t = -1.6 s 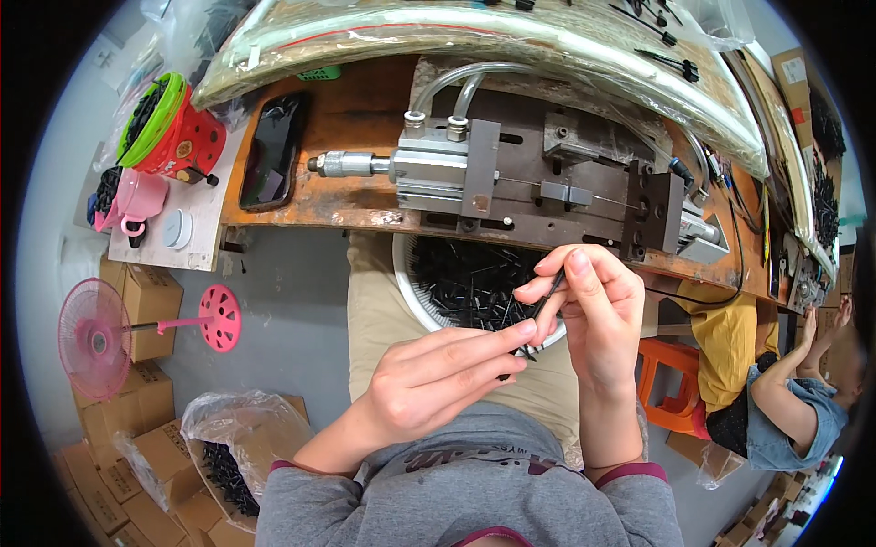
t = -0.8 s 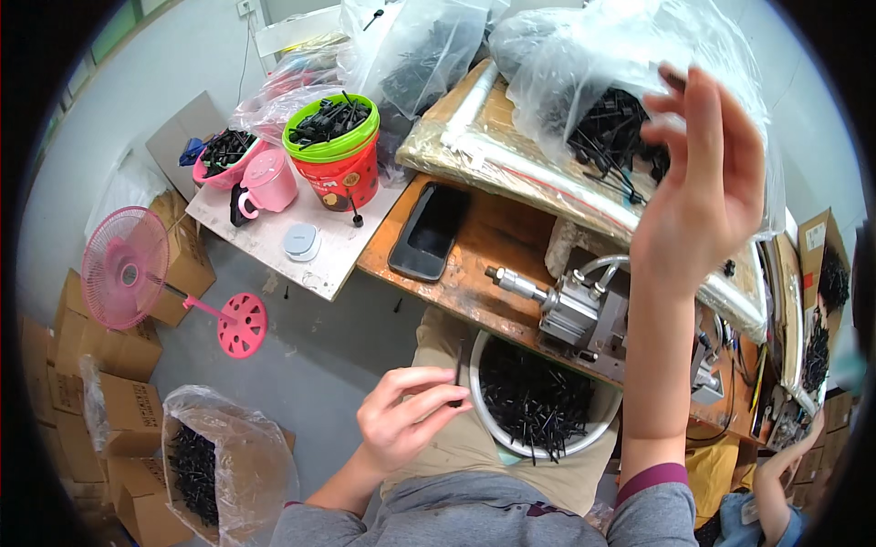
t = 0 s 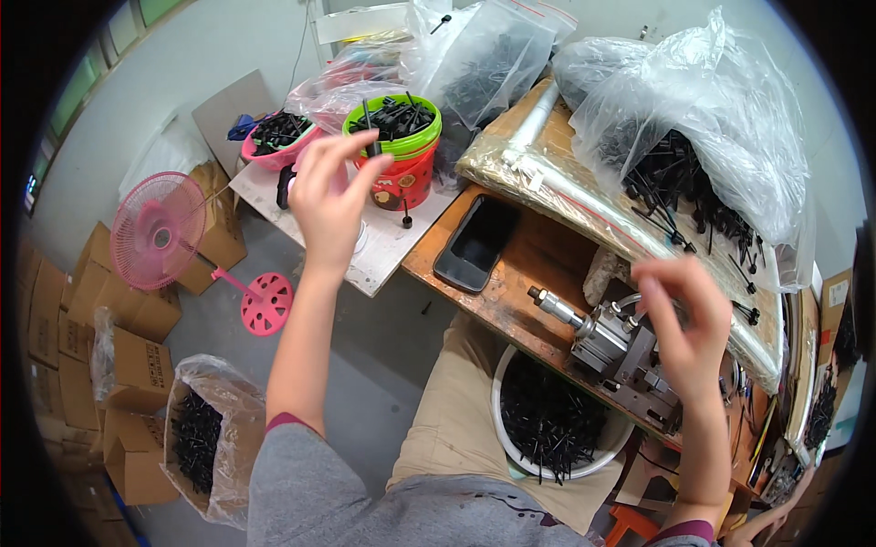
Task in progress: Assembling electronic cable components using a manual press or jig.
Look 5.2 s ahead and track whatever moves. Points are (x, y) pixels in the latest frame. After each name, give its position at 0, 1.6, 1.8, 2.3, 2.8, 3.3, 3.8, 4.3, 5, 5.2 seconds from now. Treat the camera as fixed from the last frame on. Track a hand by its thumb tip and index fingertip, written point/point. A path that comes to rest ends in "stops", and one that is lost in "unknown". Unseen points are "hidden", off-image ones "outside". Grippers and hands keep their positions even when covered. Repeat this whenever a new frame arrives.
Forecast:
black plastic stem with cap: hidden (739, 285) (767, 304) (661, 439) (658, 379) (658, 376) (651, 394) hidden hidden hidden
black plastic stem with cap: hidden (739, 285) (768, 304) (660, 433) (666, 448) (661, 445) (665, 436) (655, 379) (645, 399) hidden
black plastic stem with cap: hidden (736, 282) (765, 300) (644, 438) (657, 455) (649, 454) (646, 443) (644, 456) (635, 450) (625, 453)
left hand: (385, 161)/(370, 137) (557, 447)/(590, 421) (588, 446)/(619, 424) (625, 460)/(652, 443) (621, 423)/(634, 412) (620, 418)/(634, 406) (622, 470)/(644, 451) (625, 424)/(636, 410) (621, 469)/(648, 453) (609, 474)/(636, 460)
right hand: (646, 280)/(643, 269) (746, 299)/(752, 287) (765, 297)/(765, 292) (661, 420)/(648, 423) (668, 440)/(660, 441) (661, 438)/(656, 438) (658, 430)/(650, 425) (663, 438)/(657, 425) (658, 435)/(651, 440) (676, 428)/(661, 424)

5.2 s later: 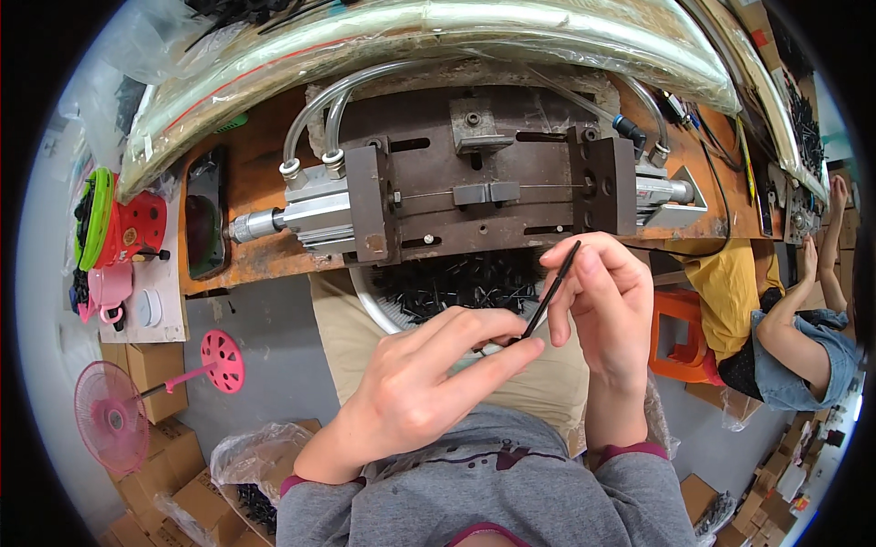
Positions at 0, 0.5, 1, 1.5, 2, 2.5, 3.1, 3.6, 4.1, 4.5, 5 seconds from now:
black plastic stem with cap: (546, 301) (555, 303) (546, 310) (542, 313) (535, 276) (494, 184) (490, 248) hidden hidden hidden hidden
left hand: (507, 373)/(528, 342) (512, 391)/(521, 365) (508, 393)/(515, 368) (508, 392)/(511, 366) (501, 360)/(506, 330) (494, 271)/(494, 245) (420, 358)/(422, 345) (422, 357)/(430, 342) (430, 366)/(437, 345) (439, 374)/(448, 352) (335, 327)/(327, 308)
right hand: (577, 251)/(547, 254) (592, 250)/(559, 263) (579, 265)/(551, 274) (567, 280)/(544, 283) (530, 285)/(518, 273) (530, 317)/(531, 312) (476, 327)/(462, 275) (435, 291)/(446, 230) (454, 286)/(458, 247) (551, 298)/(559, 286) outside

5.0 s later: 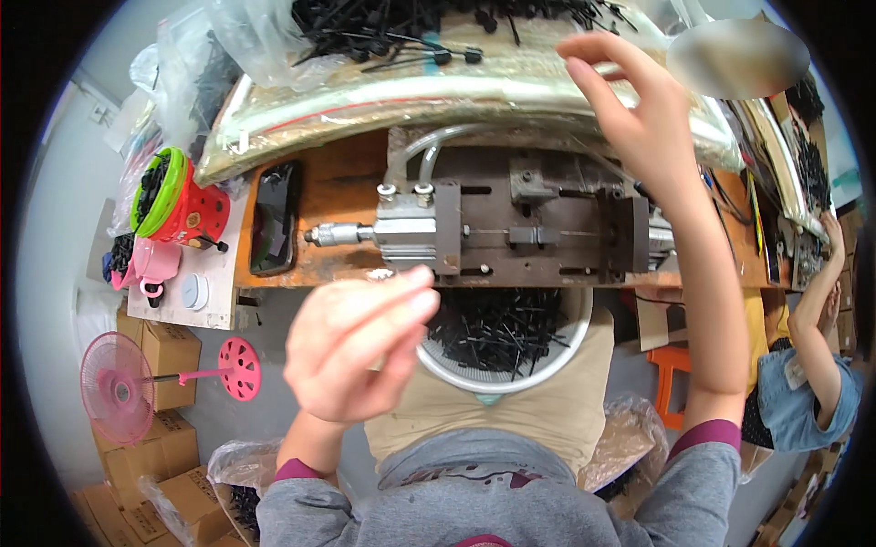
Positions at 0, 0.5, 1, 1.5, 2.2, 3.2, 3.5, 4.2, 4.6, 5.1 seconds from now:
heap of black plastic stems: (411, 21) (411, 21) outside outside outside (441, 18) (443, 16) stops
left hand: (413, 320)/(422, 296) (407, 324)/(413, 310) (403, 334)/(405, 319) (452, 360)/(467, 338) (472, 377)/(491, 359) (484, 384)/(504, 367) (485, 381)/(505, 365) (493, 320)/(489, 244) (519, 315)/(520, 283) (528, 303)/(533, 284)

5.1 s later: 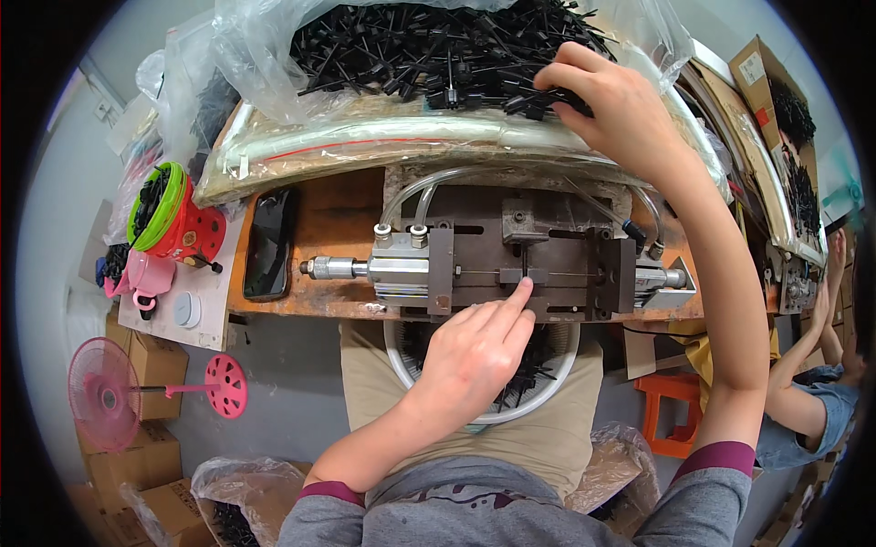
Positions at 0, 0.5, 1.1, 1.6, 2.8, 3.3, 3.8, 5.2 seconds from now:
black plastic stem with cap: (526, 271) (528, 268) (526, 290) hidden hidden hidden hidden hidden
black plastic stem with cap: hidden (624, 63) (546, 348) (524, 275) hidden hidden hidden hidden
black plastic stem with cap: hidden (664, 55) (619, 318) (655, 298) (524, 270) (521, 287) hidden hidden
left hand: (517, 339)/(523, 321) (520, 337)/(523, 320) (518, 388)/(537, 329) (518, 344)/(522, 323) (512, 422)/(514, 390) (501, 420)/(500, 399) (496, 424)/(495, 406) (514, 377)/(525, 350)
right hand: (569, 100)/(550, 82) (650, 63)/(646, 53) (579, 314)/(579, 293) (621, 342)/(644, 254) (533, 343)/(529, 322) (548, 171)/(553, 117) (530, 89)/(531, 51) (640, 253)/(633, 235)

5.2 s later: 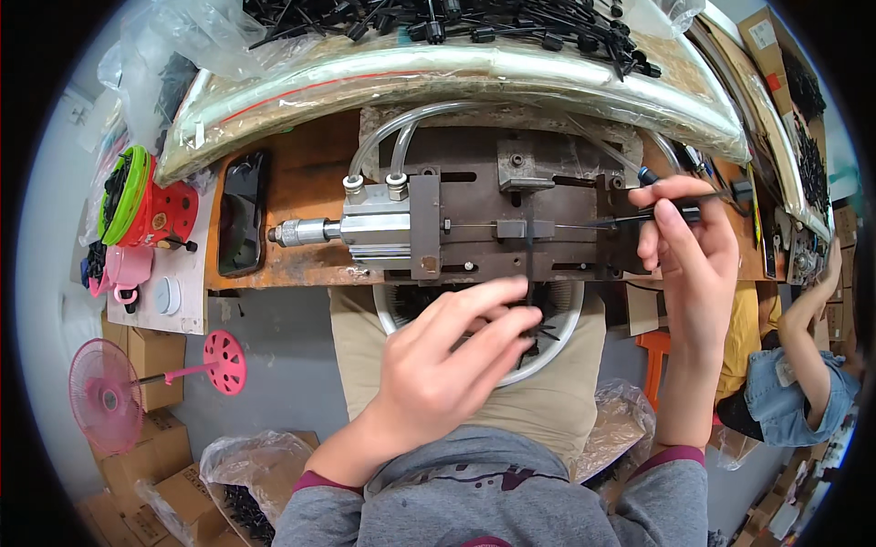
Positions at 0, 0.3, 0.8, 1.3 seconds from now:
black plastic stem with cap: (530, 267) (526, 227) (526, 245) hidden
black plastic stem with cap: (698, 200) (720, 302) (603, 328) (527, 230)
black plastic stem with cap: (650, 216) (674, 247) (660, 258) (675, 225)
left hand: (517, 348)/(529, 318) (516, 307)/(525, 282) (552, 366)/(570, 307) (519, 311)/(524, 285)
right hand: (662, 207)/(653, 186) (668, 268)/(703, 237) (630, 284)/(643, 273) (626, 289)/(667, 237)

